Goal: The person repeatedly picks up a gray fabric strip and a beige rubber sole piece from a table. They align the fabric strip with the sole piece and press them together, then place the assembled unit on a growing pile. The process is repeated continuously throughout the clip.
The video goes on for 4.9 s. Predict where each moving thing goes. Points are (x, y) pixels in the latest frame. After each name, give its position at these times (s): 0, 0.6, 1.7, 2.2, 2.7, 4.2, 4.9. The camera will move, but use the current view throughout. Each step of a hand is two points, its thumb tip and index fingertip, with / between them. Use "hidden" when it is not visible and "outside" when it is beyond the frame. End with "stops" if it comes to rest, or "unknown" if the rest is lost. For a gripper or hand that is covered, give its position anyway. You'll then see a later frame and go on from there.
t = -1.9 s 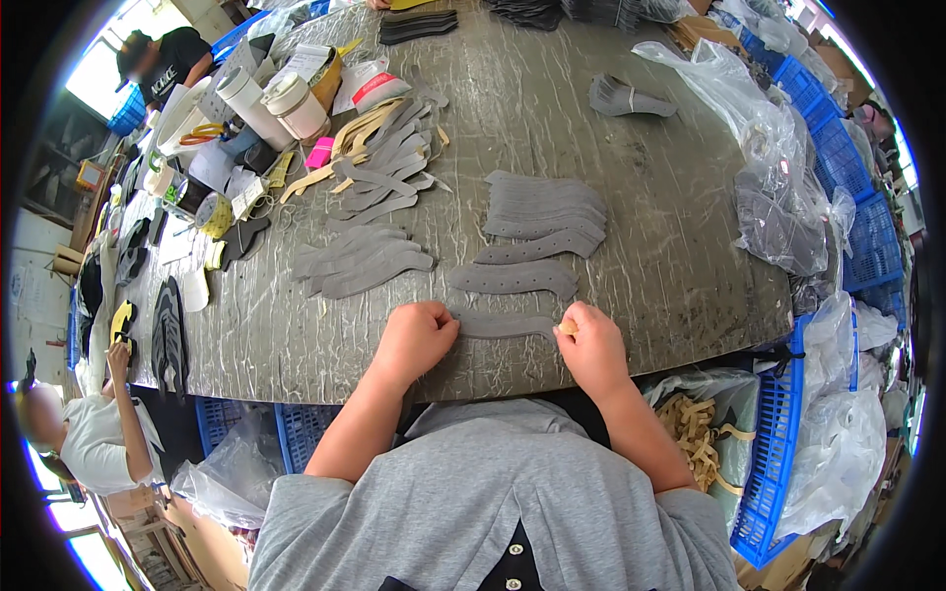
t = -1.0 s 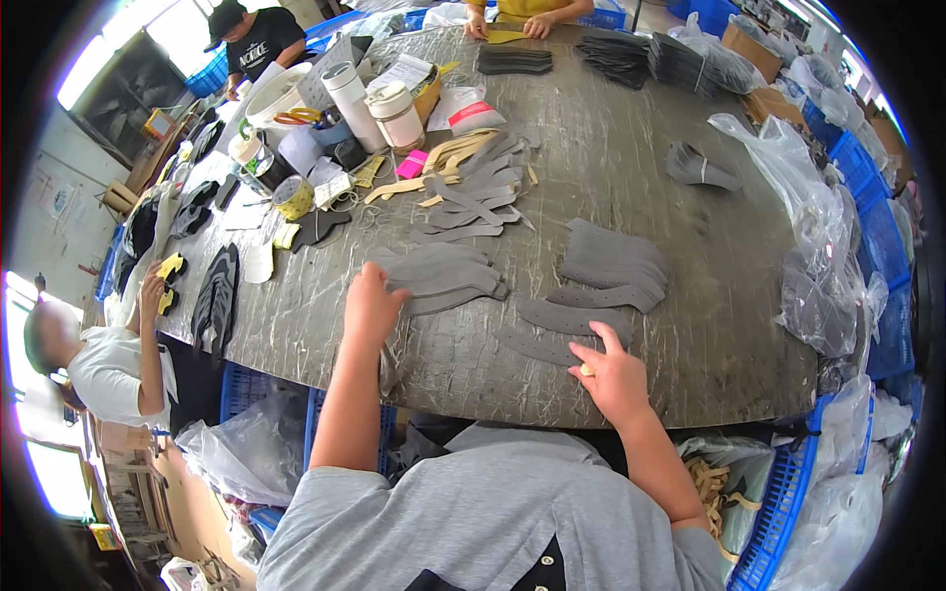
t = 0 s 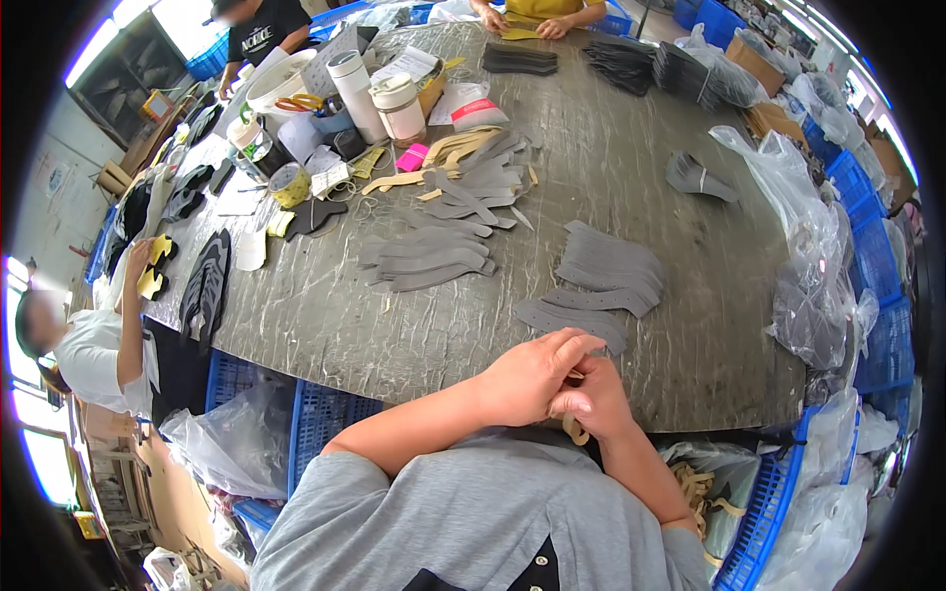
gray fabric strip: hidden (570, 355) (547, 367) (548, 369) (549, 370) hidden hidden
gray fabric strip: (440, 273) (440, 273) (440, 273) (440, 273) (440, 273) (460, 391) (533, 389)
beige backing strips: (573, 427) (614, 394) hidden hidden hidden hidden hidden
left hand: (591, 413)/(595, 340) (550, 347)/(549, 341) (500, 358)/(494, 355) (501, 361)/(496, 356) (500, 363)/(496, 357) (590, 429)/(598, 347) (543, 327)/(559, 330)
right hand: (541, 391)/(547, 376) (652, 357)/(651, 354) (592, 369)/(602, 363) (590, 372)/(602, 366) (589, 375)/(594, 363) (550, 393)/(554, 388) (583, 363)/(583, 365)

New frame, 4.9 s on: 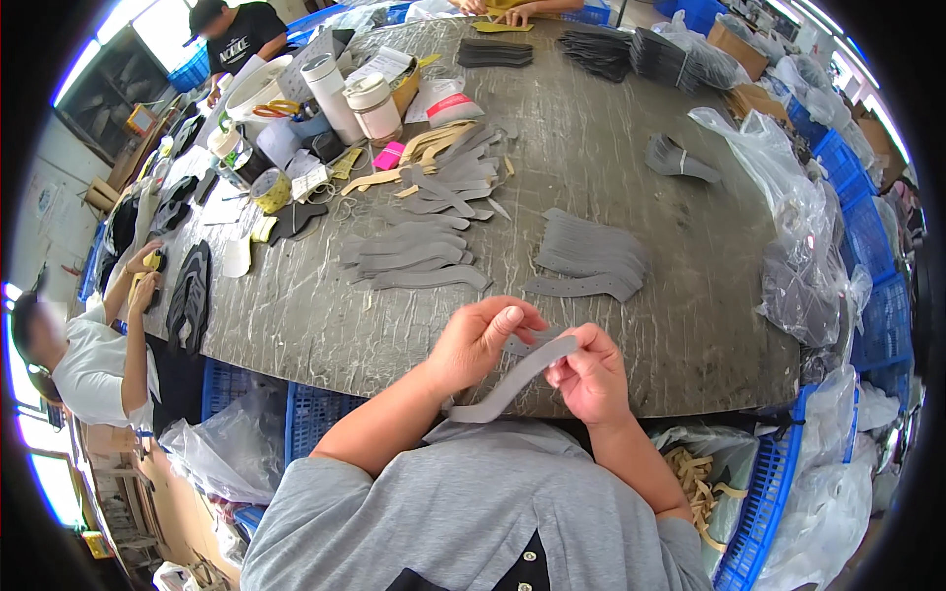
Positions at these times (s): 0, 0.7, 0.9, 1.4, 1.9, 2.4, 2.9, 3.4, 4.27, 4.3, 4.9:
gray fabric strip: (514, 378) (552, 356) (533, 361) (529, 396) (524, 417) (528, 415) (535, 409) (517, 354) (493, 383) (492, 382) (484, 378)
beige backing scrap: hidden (516, 348) (533, 366) (524, 391) hidden hidden hidden hidden hidden hidden hidden
left hand: (520, 316)/(538, 318) (493, 363)/(508, 357) (507, 381)/(527, 373) (506, 409)/(521, 399) (505, 422)/(514, 415) (507, 416)/(522, 408) (512, 415)/(520, 415) (468, 347)/(467, 342) (442, 379)/(453, 377) stops
right hand: (565, 350)/(564, 352) (662, 332)/(666, 328) (559, 368)/(558, 354) (542, 399)/(540, 391) (537, 420)/(543, 412) (540, 415)/(545, 410) (552, 388)/(552, 391) (696, 468)/(699, 463) (550, 398)/(553, 396) (550, 399)/(553, 397) (549, 411)/(550, 411)

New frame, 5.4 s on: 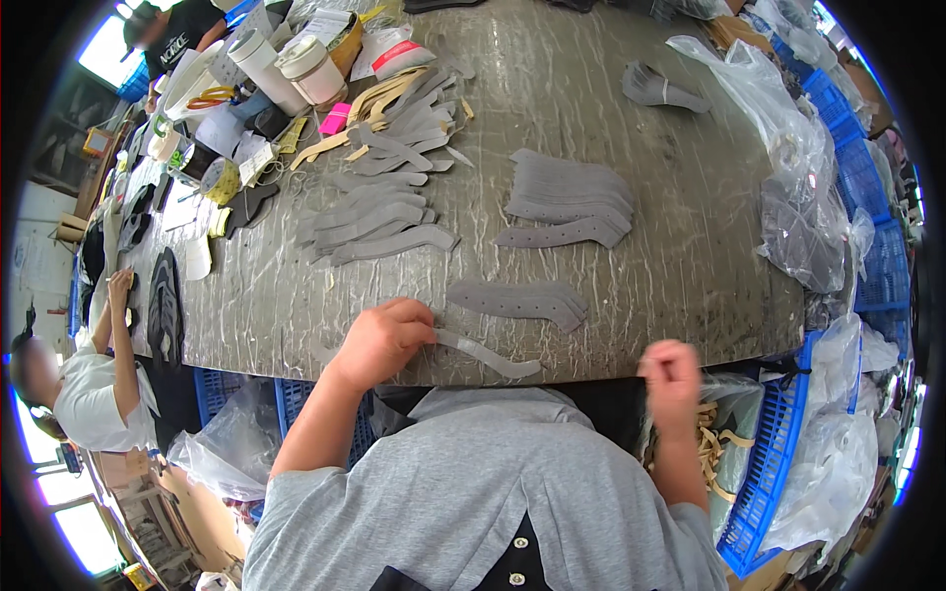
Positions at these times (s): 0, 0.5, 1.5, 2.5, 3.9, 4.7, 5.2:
gray fabric strip: (458, 341) (503, 323) (514, 306) (517, 308) (517, 287) (502, 289) (504, 277)
gray fabric strip: (395, 242) (395, 242) (395, 242) (395, 242) (395, 242) (395, 242) (422, 235)
perforated gray fabric piece: (519, 301) (519, 301) (519, 301) (519, 297) (519, 277) (508, 280) (503, 270)
left hand: (422, 342)/(428, 339) (440, 318)/(440, 315) (461, 293)/(458, 288) (462, 299)/(459, 296) (461, 289)/(458, 286) (464, 283)/(456, 279) (370, 263)/(362, 253)
right hand: (646, 364)/(657, 359) (699, 371)/(703, 373) (566, 316)/(575, 306) (564, 325)/(575, 322) (569, 285)/(577, 273) (551, 308)/(519, 290) (548, 283)/(548, 246)

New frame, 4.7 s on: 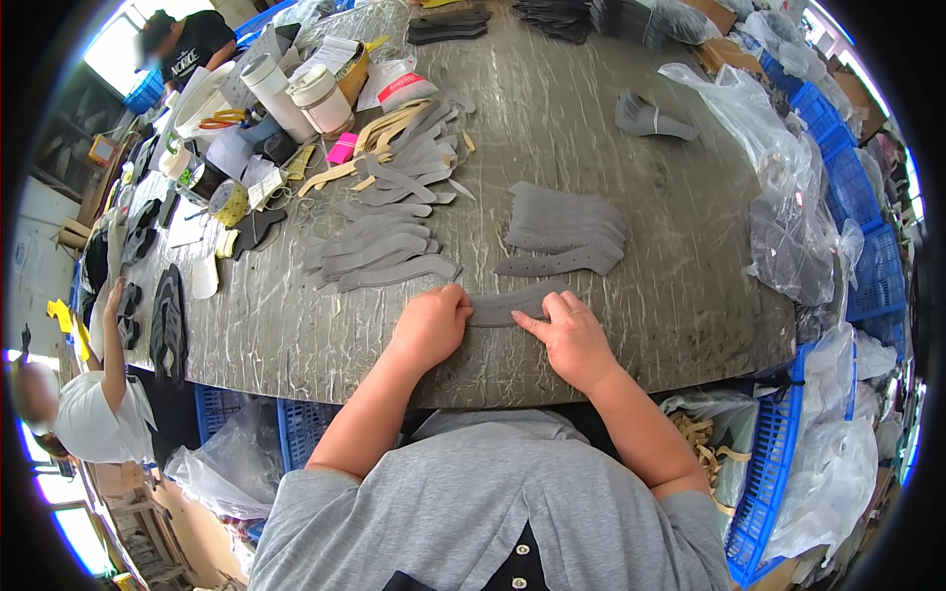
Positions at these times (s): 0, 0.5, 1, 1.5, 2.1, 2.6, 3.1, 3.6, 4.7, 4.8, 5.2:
gray fabric strip: (398, 272) (427, 263) (399, 376) (450, 356) (522, 326) (520, 332) (520, 331) (510, 332) hidden hidden hidden
gray fabric strip: hidden hidden (399, 273) (399, 273) (399, 273) (399, 273) (399, 273) (399, 273) (416, 365) (417, 368) (516, 380)
beige backing strips: hidden hidden hidden hidden (611, 301) (609, 358) (616, 363) (622, 368) hidden hidden (548, 370)
left hand: (466, 309)/(459, 305) (376, 288)/(369, 279) (531, 383)/(518, 297) (544, 416)/(556, 311) (486, 325)/(482, 320) (459, 324)/(454, 324) (466, 328)/(459, 326) (468, 328)/(461, 327) (558, 408)/(551, 295) (563, 413)/(563, 300) (523, 340)/(527, 310)
right hand: (549, 332)/(518, 315) (546, 308)/(546, 273) (500, 366)/(502, 349) (506, 368)/(510, 362) (624, 293)/(622, 303) (579, 338)/(589, 322) (570, 332)/(578, 324) (562, 345)/(539, 332) (502, 376)/(509, 355) (504, 383)/(516, 356) (540, 338)/(522, 337)

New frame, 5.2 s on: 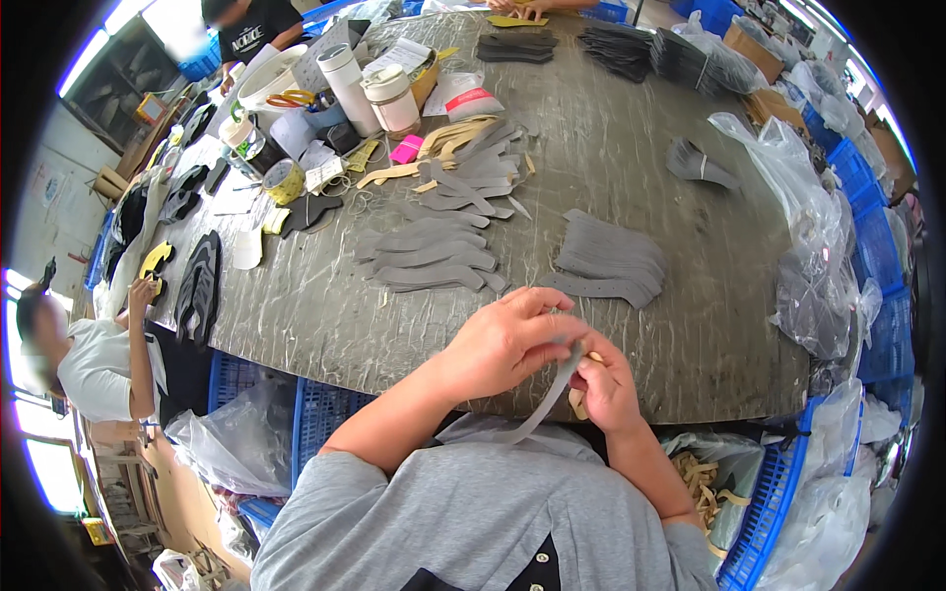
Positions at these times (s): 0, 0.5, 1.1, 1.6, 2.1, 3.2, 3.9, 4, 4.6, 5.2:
gray fabric strip: (553, 393) (540, 337) (538, 346) (536, 346) (531, 344) hidden hidden hidden hidden hidden
gray fabric strip: (435, 276) (435, 276) (435, 276) (435, 276) (435, 276) (455, 377) hidden hidden hidden (545, 415)
beige backing strips: (582, 387) (645, 394) (608, 349) (602, 350) (638, 390) hidden hidden (569, 386) (573, 411) (576, 438)
left hand: (566, 355)/(574, 327) (481, 326)/(479, 322) (487, 336)/(482, 331) (485, 339)/(481, 335) (488, 336)/(483, 329) (584, 427)/(592, 320) (575, 433)/(592, 326) (572, 428)/(593, 329) (579, 439)/(585, 333) (561, 362)/(581, 349)
right hand: (579, 357)/(564, 353) (650, 339)/(661, 340) (586, 349)/(595, 345) (585, 350)/(593, 344) (581, 362)/(562, 346) (533, 402)/(547, 375) (535, 400)/(540, 384) (533, 397)/(539, 385) (531, 403)/(536, 394) (575, 386)/(571, 380)

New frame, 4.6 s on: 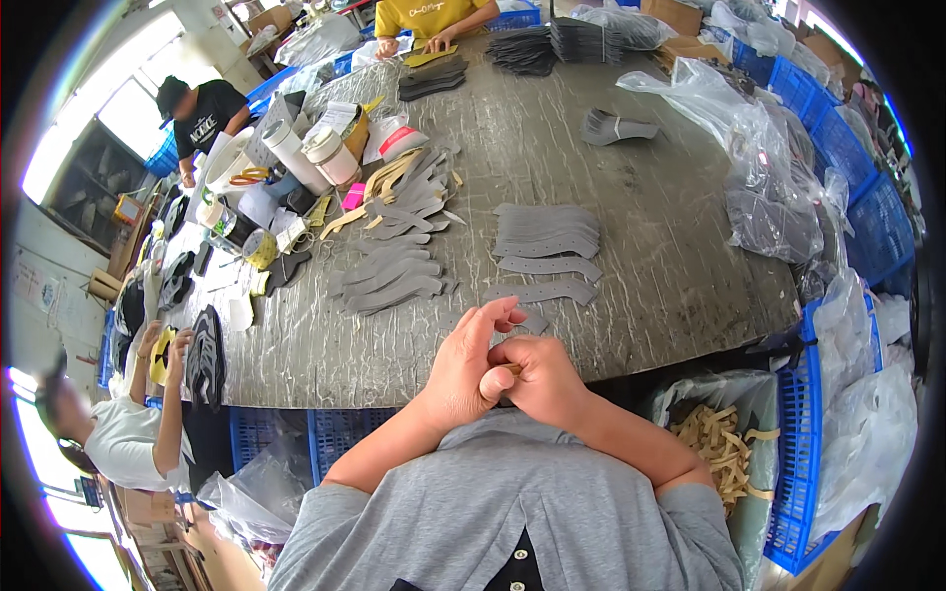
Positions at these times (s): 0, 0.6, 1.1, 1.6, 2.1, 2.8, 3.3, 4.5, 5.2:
gray fabric strip: hidden (494, 378) (514, 374) (524, 362) (520, 367) (516, 367) (512, 365) (500, 337) (496, 327)
beige backing strips: (528, 374) (535, 397) (539, 392) (633, 384) hidden hidden hidden hidden hidden
beige backing strip: hidden (541, 338) (535, 337) (608, 354) hidden hidden hidden hidden hidden
left hand: (508, 381)/(512, 298) (492, 326)/(517, 315) (487, 371)/(502, 361) (478, 381)/(492, 375) (485, 384)/(489, 378) (478, 383)/(490, 377) (475, 380)/(489, 373) (445, 335)/(445, 333) (448, 327)/(443, 326)
right hand: (484, 373)/(489, 366) (519, 348)/(514, 344) (545, 325)/(541, 328) (653, 330)/(652, 327) (696, 419)/(701, 412) (579, 356)/(583, 354) (583, 349)/(588, 349) (609, 354)/(611, 334) (545, 326)/(547, 316)

